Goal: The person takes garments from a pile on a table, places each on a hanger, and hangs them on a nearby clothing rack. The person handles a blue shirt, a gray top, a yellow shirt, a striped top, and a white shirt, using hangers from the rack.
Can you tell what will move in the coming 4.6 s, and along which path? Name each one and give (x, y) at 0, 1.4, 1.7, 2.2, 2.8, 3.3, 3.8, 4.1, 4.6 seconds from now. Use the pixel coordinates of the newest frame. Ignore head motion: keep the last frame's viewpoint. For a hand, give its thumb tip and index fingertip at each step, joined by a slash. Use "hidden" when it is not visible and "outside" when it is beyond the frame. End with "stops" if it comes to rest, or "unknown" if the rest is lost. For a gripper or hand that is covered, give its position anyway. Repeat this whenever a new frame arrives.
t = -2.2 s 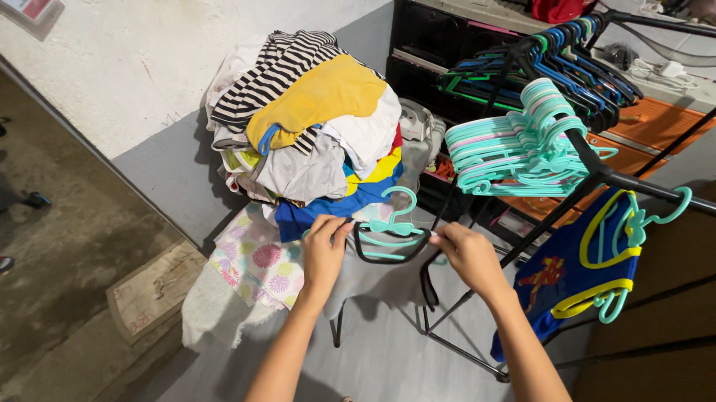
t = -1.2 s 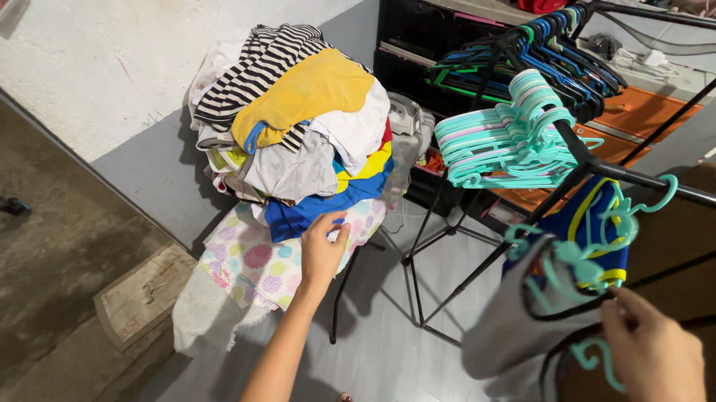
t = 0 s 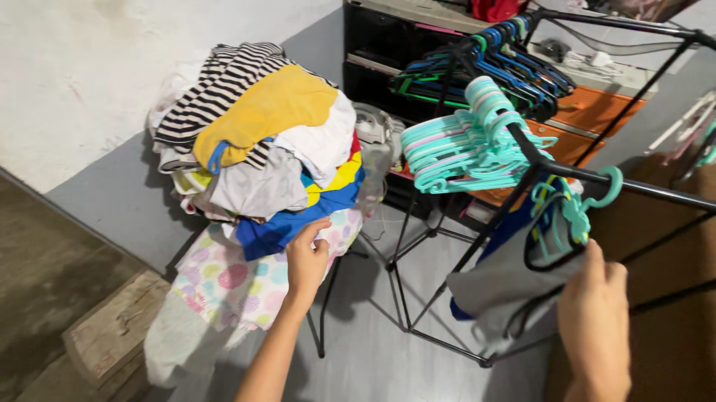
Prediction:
gray tank top with black trim: (512, 281) (579, 279) (530, 280) (509, 288) stops
teal plastic hanger: (573, 212) (643, 216) (648, 223) (622, 248) stops
yellow shirt with blue trim: (268, 109) (268, 109) (268, 109) (268, 109) (272, 105) (308, 139) (341, 338) (348, 319) (357, 309)
blue shirt with yellow trim: (509, 234) (659, 264) (649, 264) (523, 315) stops
left hand: (318, 240)/(327, 223) (322, 233)/(328, 221) (311, 234)/(317, 222) (290, 214)/(292, 201) (236, 146)/(232, 133) (285, 162)/(284, 154) (363, 270)/(353, 271) (355, 277)/(358, 277) (364, 310)/(349, 271)
right hand: (579, 273)/(590, 241) (604, 260)/(639, 236) (567, 250)/(611, 233) (409, 245)/(413, 222) (388, 265)/(385, 248) (383, 266)/(384, 249) (367, 280)/(368, 268) (381, 283)/(378, 271) (384, 273)/(368, 280)

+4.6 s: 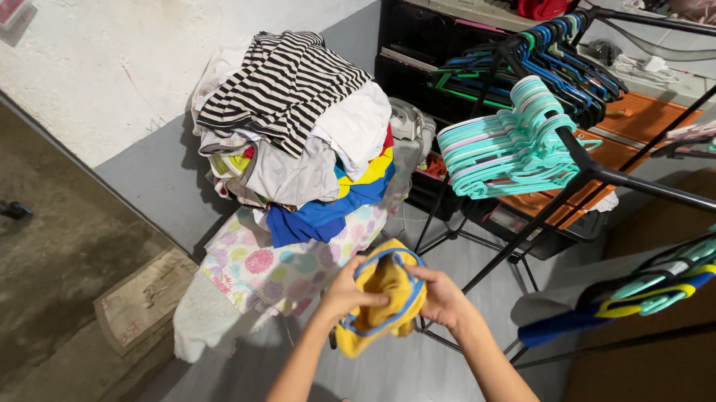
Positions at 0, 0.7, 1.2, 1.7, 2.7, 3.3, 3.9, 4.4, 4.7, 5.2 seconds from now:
yellow shirt with blue trim: (383, 299) (414, 291) (383, 294) (382, 267) (383, 282) (383, 284) (335, 290) (361, 286) (339, 284) (333, 272)
teal plastic hanger: hidden hidden hidden hidden hidden hidden (531, 172) (542, 167) (492, 224) (413, 283)
left hand: (387, 302)/(373, 262) (350, 269)/(360, 276) (366, 264)/(381, 256) (376, 250)/(393, 250) (345, 249)/(340, 234) (349, 252)/(350, 243) (348, 252)/(350, 245) (350, 255)/(349, 242) (349, 246)/(343, 228) (331, 224)/(326, 202)
right hand: (410, 267)/(393, 273) (471, 269)/(437, 270) (413, 292)/(405, 287) (382, 292)/(386, 278) (434, 275)/(435, 253) (436, 264)/(434, 255) (496, 164)/(493, 174) (501, 169)/(498, 175) (458, 244)/(454, 248) (418, 320)/(414, 315)

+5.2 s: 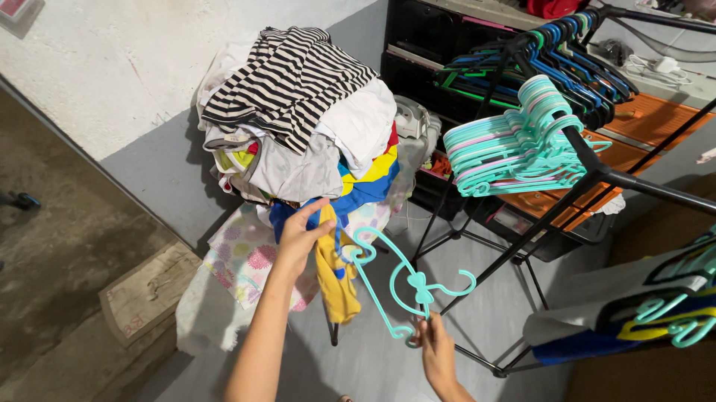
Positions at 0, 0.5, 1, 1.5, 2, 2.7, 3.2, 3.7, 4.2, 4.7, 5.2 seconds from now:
yellow shirt with blue trim: (336, 274) (341, 281) (356, 294) (347, 283) (355, 286) (381, 282) (385, 285) (500, 316) (552, 336) (566, 253) (581, 276)
teal plastic hanger: (416, 285) (394, 279) (383, 244) (386, 242) (371, 240) (380, 240) (401, 243) (531, 268) (628, 298) (640, 217) (675, 237)
left hand: (334, 224)/(330, 202) (361, 248)/(362, 224) (354, 239)/(353, 235) (354, 237)/(351, 233) (336, 238)/(333, 232) (348, 243)/(346, 239) (337, 239)/(335, 229) (342, 235)/(337, 223) (348, 234)/(345, 225) (342, 233)/(341, 223) (332, 229)/(331, 220)
right hand: (421, 322)/(417, 317) (424, 311)/(420, 299) (411, 290)/(427, 274) (397, 275)/(384, 278) (418, 266)/(410, 265) (426, 252)/(429, 239) (448, 265)/(450, 260) (575, 327)/(583, 322) (655, 373)/(657, 347) (622, 271)/(648, 251) (608, 269)/(646, 256)

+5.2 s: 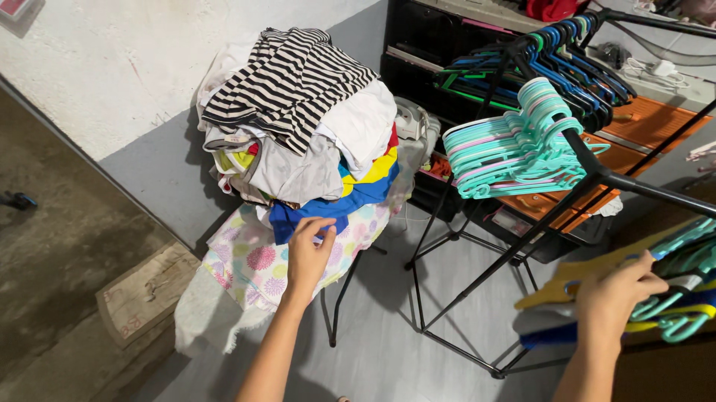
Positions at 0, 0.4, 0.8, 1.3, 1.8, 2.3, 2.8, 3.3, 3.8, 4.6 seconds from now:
yellow shirt with blue trim: (582, 279) (582, 285) (591, 274) (614, 276) stops
left hand: (335, 230)/(333, 220) (333, 230)/(333, 221) (329, 229)/(328, 220) (318, 226)/(316, 218) (337, 213)/(337, 204) (366, 197)/(367, 189) (414, 169)/(411, 155) (460, 147)/(449, 122) (476, 135)/(471, 125) (474, 137)/(475, 130)
right hand: (609, 272)/(647, 259) (592, 280)/(635, 269) (591, 281)/(603, 277) (539, 270)/(540, 266) (524, 263)/(558, 255) (512, 256)/(549, 248) (510, 243)/(544, 239) (524, 247)/(536, 245) (519, 257)/(530, 253) (551, 267)/(563, 264)

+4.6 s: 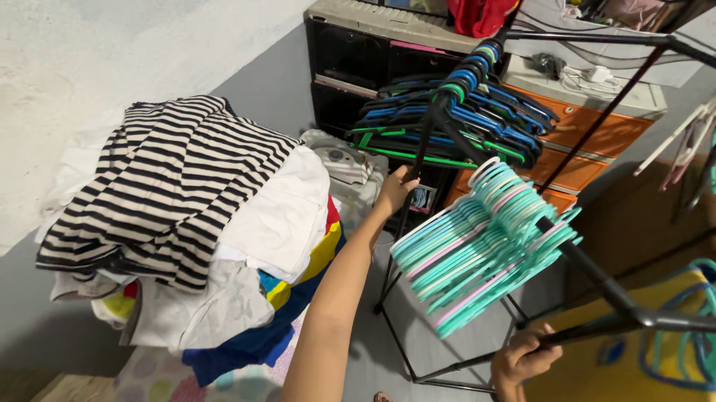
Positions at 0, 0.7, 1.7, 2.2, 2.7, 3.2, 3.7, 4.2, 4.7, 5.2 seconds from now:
black metal clothing rack: (565, 257) (581, 285) (557, 332) (554, 335) (582, 353) (578, 354) (583, 351) (576, 323) (596, 337) (590, 343)
left hand: (418, 181)/(418, 172) (414, 198)/(413, 187) (409, 274)/(402, 257) (408, 287)/(406, 272) (462, 318)/(458, 301) (505, 360)/(503, 341) (423, 280)/(425, 271) (422, 199)/(407, 160) (440, 181)/(435, 163) (417, 198)/(412, 183)
right hand: (533, 337)/(545, 331) (576, 376)/(588, 363) outside/(664, 396) (675, 400)/(702, 384) (572, 397)/(592, 394) (489, 359)/(512, 338) (539, 393)/(560, 380) outside/(593, 394) outside/(604, 398) outside/(612, 387)

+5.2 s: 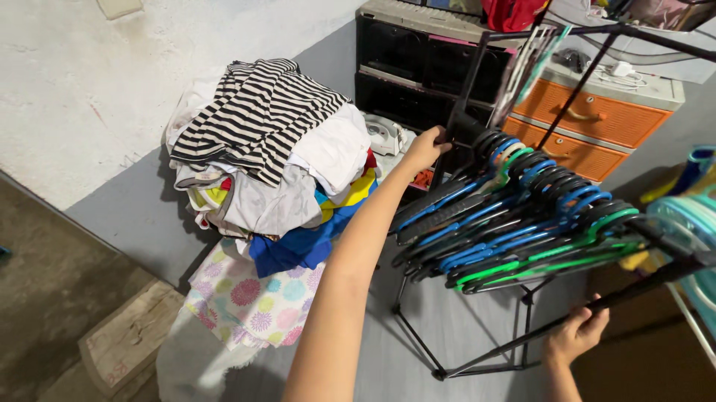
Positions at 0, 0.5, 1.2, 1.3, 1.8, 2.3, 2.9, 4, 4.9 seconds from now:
black metal clothing rack: (565, 223) (554, 224) (549, 210) (551, 210) (551, 211) (574, 220) (583, 220) (537, 205) (518, 199)
left hand: (451, 146)/(448, 136) (442, 165)/(436, 152) (476, 192)/(474, 179) (486, 195)/(483, 182) (544, 235)/(538, 216) (489, 171)/(488, 157) (483, 134)/(467, 109) (447, 143)/(444, 134) (406, 158)/(408, 132)
right hand: (586, 307)/(595, 296) (607, 303)/(611, 295) (661, 313)/(679, 310) (670, 320)/(689, 316) (542, 325)/(560, 325) (530, 298)/(543, 291) (557, 314)/(569, 306) (570, 314)/(582, 300) (558, 312)/(595, 317)

